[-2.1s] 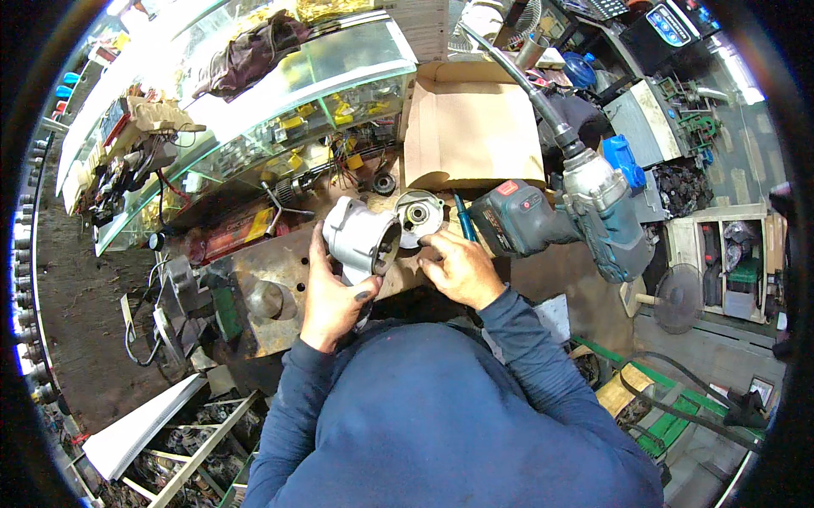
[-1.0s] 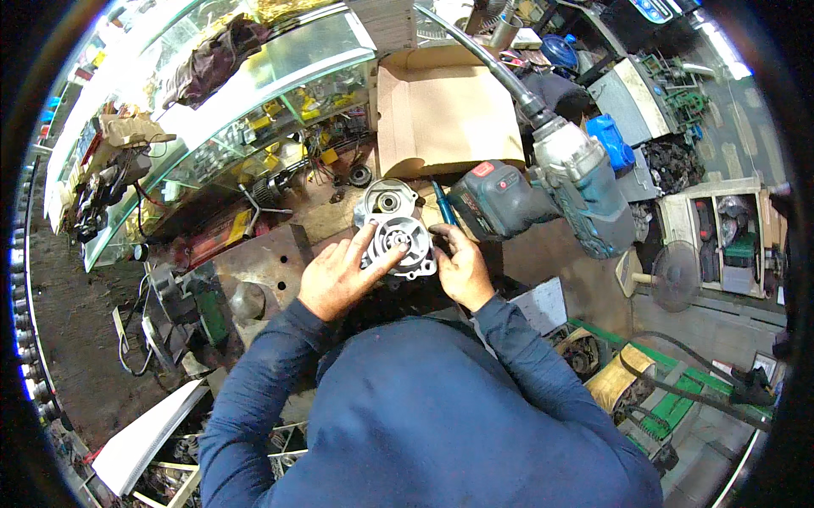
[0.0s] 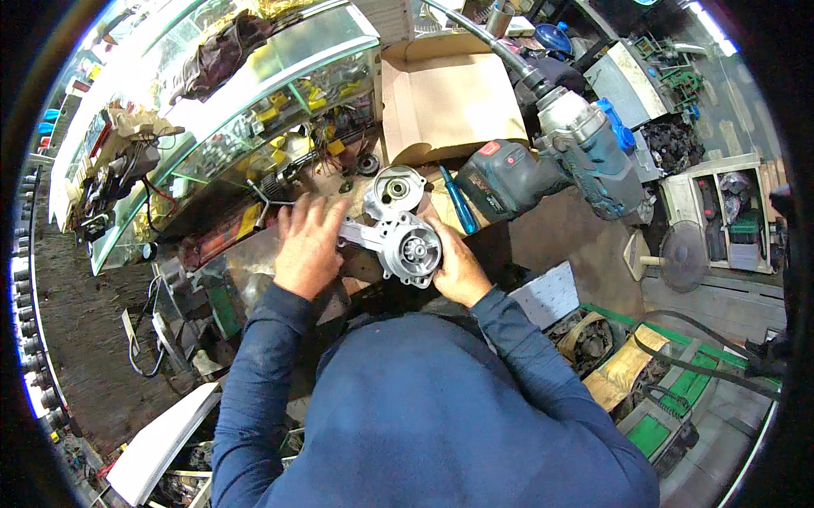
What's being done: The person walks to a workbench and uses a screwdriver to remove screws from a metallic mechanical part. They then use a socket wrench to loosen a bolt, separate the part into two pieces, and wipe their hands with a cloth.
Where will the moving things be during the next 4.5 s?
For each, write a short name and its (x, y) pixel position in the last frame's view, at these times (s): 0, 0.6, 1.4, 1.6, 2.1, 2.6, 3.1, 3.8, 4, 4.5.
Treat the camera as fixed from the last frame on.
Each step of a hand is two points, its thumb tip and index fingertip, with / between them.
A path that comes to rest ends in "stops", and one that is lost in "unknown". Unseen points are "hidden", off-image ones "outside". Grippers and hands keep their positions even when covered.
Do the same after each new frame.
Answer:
silver aluminum starter housing: (407, 249) (399, 253) (422, 242) (426, 240) (410, 238) (397, 226) (421, 228) (409, 219) (415, 218) (413, 234)
left hand: (332, 249)/(344, 198) (353, 235)/(355, 210) (363, 252)/(376, 210) (368, 281)/(369, 233) (363, 239)/(360, 227) (340, 220)/(332, 198) (368, 239)/(364, 241) (361, 222)/(374, 205) (342, 193)/(351, 184) (334, 188)/(321, 158)
right hand: (432, 258)/(429, 217) (397, 293)/(424, 227) (439, 257)/(435, 224) (451, 249)/(439, 222) (425, 250)/(423, 222) (411, 240)/(408, 212) (449, 236)/(436, 211) (442, 237)/(425, 192) (445, 235)/(430, 196) (437, 251)/(430, 215)

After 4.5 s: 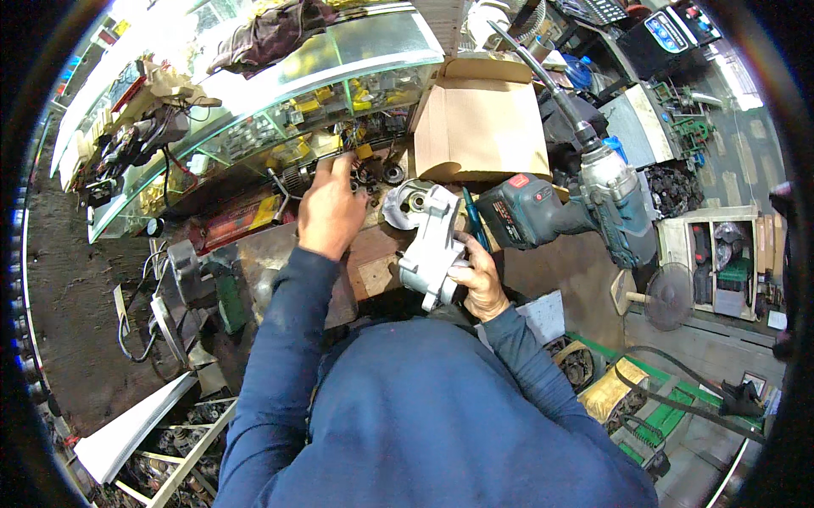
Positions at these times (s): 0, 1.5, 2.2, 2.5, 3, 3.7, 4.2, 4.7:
silver aluminum starter housing: (431, 250) (385, 250) (385, 250) (385, 250) (385, 250) hidden hidden hidden
small dark metal pinion shaft: hidden (388, 266) (439, 239) (318, 374) (210, 432) (143, 409) (117, 385) (94, 355)
red and blue cloth rag: hidden hidden hidden hidden (94, 334) (94, 334) (91, 319) (89, 312)
left hand: (357, 192)/(349, 159) (387, 277)/(380, 256) (355, 350)/(332, 323) (198, 454)/(185, 420) (200, 427)/(196, 425) (183, 416)/(180, 415) (107, 326)/(100, 318) (94, 312)/(98, 312)
right hand: (452, 269)/(446, 233) (402, 268)/(396, 256) (434, 253)/(424, 227) (330, 398)/(306, 364) (219, 442)/(207, 432) (146, 418)/(142, 408) (118, 395)/(117, 385) (94, 363)/(93, 349)

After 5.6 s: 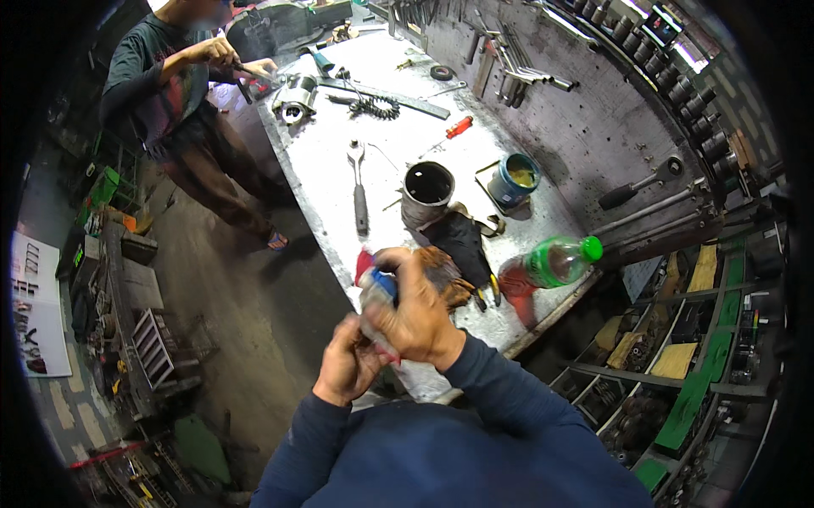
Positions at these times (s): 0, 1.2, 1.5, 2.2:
red and blue cloth rag: (376, 293) (205, 243) (154, 233) (102, 198)
left hand: (351, 317)/(388, 309) (200, 264)/(209, 258) (159, 229)/(177, 220) (111, 203)/(118, 194)
right hand: (365, 311)/(383, 268) (208, 245)/(218, 239) (156, 238)/(164, 222) (104, 209)/(105, 192)

